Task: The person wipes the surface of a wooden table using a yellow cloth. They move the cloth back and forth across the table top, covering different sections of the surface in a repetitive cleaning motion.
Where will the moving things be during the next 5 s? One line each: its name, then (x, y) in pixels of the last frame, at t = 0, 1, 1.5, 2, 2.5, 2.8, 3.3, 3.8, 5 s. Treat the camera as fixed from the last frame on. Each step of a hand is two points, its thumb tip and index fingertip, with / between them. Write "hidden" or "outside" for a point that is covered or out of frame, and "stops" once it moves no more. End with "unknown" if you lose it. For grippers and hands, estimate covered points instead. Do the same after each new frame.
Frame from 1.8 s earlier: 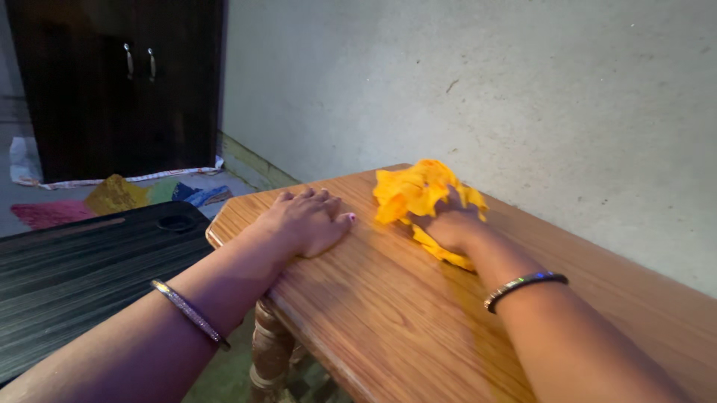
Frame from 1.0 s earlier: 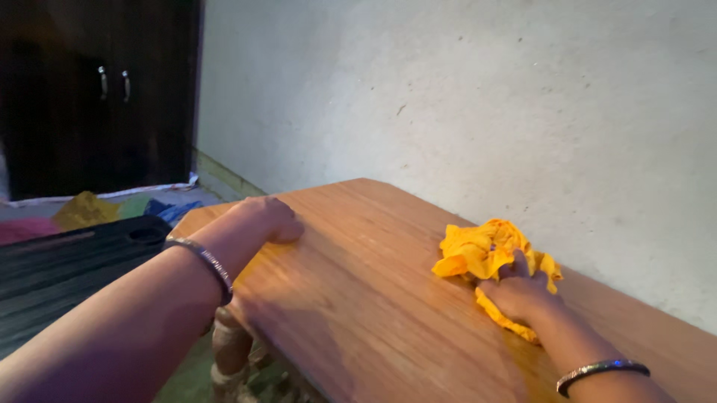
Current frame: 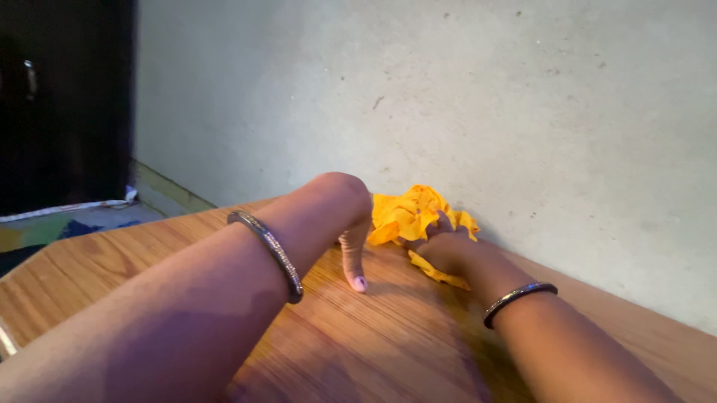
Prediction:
yellow cloth: (421, 222) (610, 297) (631, 333) (647, 395) outside outside outside hidden outside
left hand: (354, 292)/(348, 238) (322, 267)/(303, 247) (442, 326)/(405, 284) outside/(467, 361) outside/(484, 395) outside outside outside outside
right hand: (408, 254)/(410, 240) (590, 327)/(603, 306) (602, 371)/(622, 333) outside/(635, 388) outside outside outside unknown

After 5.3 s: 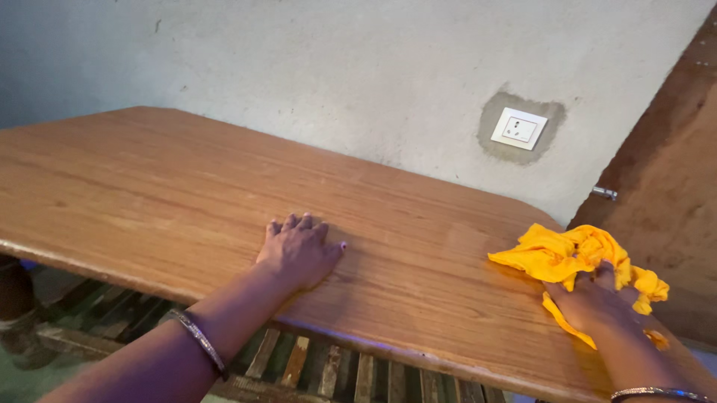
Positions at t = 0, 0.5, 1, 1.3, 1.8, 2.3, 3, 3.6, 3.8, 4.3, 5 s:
yellow cloth: (577, 265) (437, 231) (461, 219) (536, 240) (500, 223) (392, 188) (549, 220) (516, 221) (484, 215) (466, 234) (563, 267)
left hand: (342, 247)/(321, 227) (361, 250)/(340, 218) (362, 250)/(342, 215) (368, 248)/(344, 209) (371, 220)/(344, 192) (368, 214)/(350, 192) (373, 212)/(354, 192) (363, 205)/(365, 170) (379, 225)/(379, 181) (360, 241)/(343, 216) (353, 254)/(330, 232)
right hand: (548, 278)/(577, 258) (424, 260)/(436, 237) (445, 240)/(465, 224) (511, 257)/(527, 242) (472, 238)/(486, 225) (385, 205)/(387, 190) (524, 228)/(535, 215) (486, 232)/(497, 213) (460, 230)/(471, 211) (454, 262)/(463, 235) (529, 287)/(558, 265)

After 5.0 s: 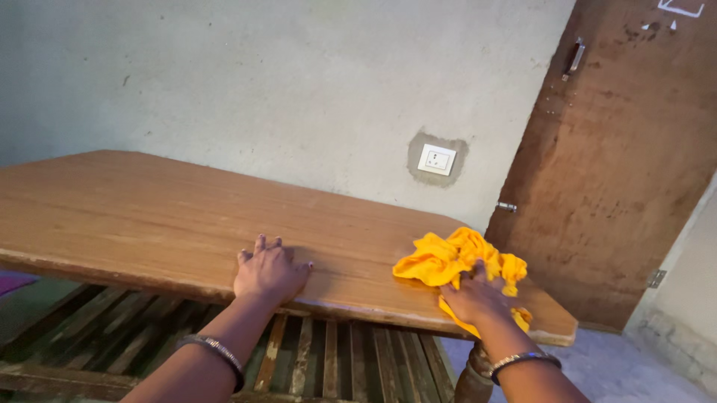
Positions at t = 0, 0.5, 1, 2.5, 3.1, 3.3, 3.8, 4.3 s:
yellow cloth: (462, 265) (378, 259) (501, 274) (250, 268) (60, 239) (11, 231) outside (28, 237)
left hand: (308, 267)/(290, 254) (312, 268)/(293, 255) (307, 266)/(291, 259) (279, 278)/(273, 252) (106, 245)/(89, 218) (66, 235)/(44, 207) outside (78, 241)/(58, 228)
right hand: (439, 282)/(461, 265) (376, 287)/(389, 259) (480, 292)/(497, 270) (315, 263)/(321, 252) (223, 253)/(242, 237) (179, 247)/(205, 233) (170, 248)/(188, 231) (174, 233)/(180, 232)

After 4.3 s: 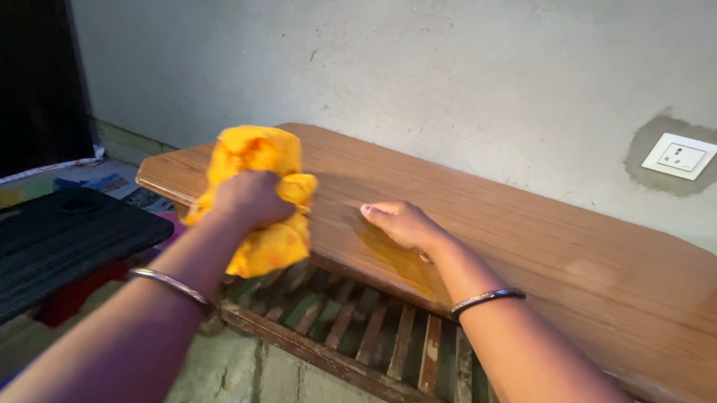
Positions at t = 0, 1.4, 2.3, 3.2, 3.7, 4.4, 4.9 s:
yellow cloth: (258, 199) (514, 270) outside (526, 274) (562, 305) outside outside
left hand: (290, 208)/(276, 194) (451, 245)/(425, 211) (439, 247)/(410, 221) (461, 256)/(435, 226) (464, 263)/(439, 236) (518, 320)/(507, 288) (489, 345)/(500, 301)
right hand: (365, 212)/(366, 210) (521, 259)/(519, 238) (685, 306)/outside (504, 261)/(530, 239) (544, 304)/(564, 258) outside outside

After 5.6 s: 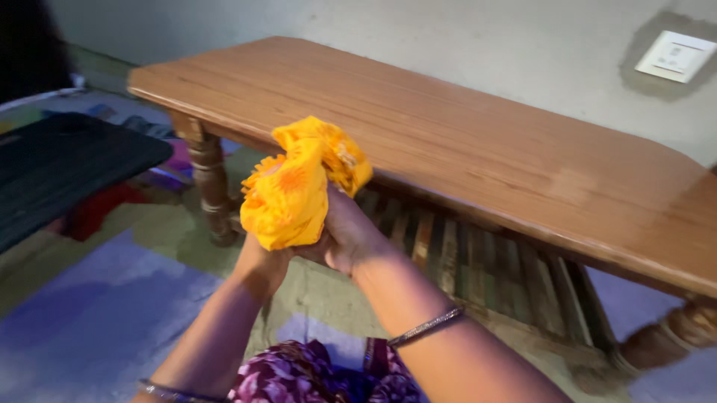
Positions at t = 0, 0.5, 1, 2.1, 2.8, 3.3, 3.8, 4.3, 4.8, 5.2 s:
yellow cloth: (303, 181) (259, 194) (328, 189) (228, 177) (276, 246) (332, 125) (391, 155) (505, 175) (666, 221) outside
left hand: (285, 191)/(300, 171) (212, 187)/(183, 159) (324, 147)/(276, 156) (151, 112)/(150, 128) (273, 187)/(276, 190) (272, 67)/(298, 53) (353, 124)/(322, 104) (345, 136)/(324, 122) (437, 147)/(412, 134) (454, 152)/(434, 134)
right hand: (311, 171)/(288, 173) (306, 160)/(298, 145) (340, 145)/(332, 124) (309, 134)/(326, 115) (297, 135)/(302, 128) (295, 93)/(302, 30) (355, 142)/(357, 116) (468, 161)/(478, 138) (611, 199)/(628, 178) outside

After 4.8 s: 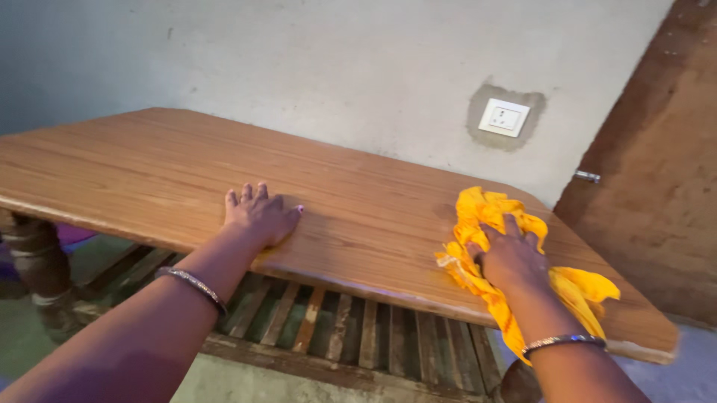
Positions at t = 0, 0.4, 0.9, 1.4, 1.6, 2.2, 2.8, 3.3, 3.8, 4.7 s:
yellow cloth: (515, 263) (628, 288) (599, 279) (420, 221) (357, 214) (289, 202) (148, 170) (238, 165) (364, 188) (560, 249)
left hand: (299, 210)/(278, 196) (319, 213)/(303, 194) (320, 219)/(304, 198) (322, 197)/(307, 195) (310, 181)/(300, 173) (141, 164)/(120, 144) (97, 132)/(76, 128) (120, 164)/(96, 157) (177, 180)/(174, 172) (311, 188)/(306, 182)
right hand: (469, 247)/(482, 224) (582, 266)/(602, 243) (546, 254)/(564, 235) (386, 208)/(397, 188) (323, 204)/(324, 188) (245, 204)/(253, 176) (97, 173)/(100, 136) (196, 164)/(204, 141) (332, 183)/(342, 166) (512, 231)/(534, 216)

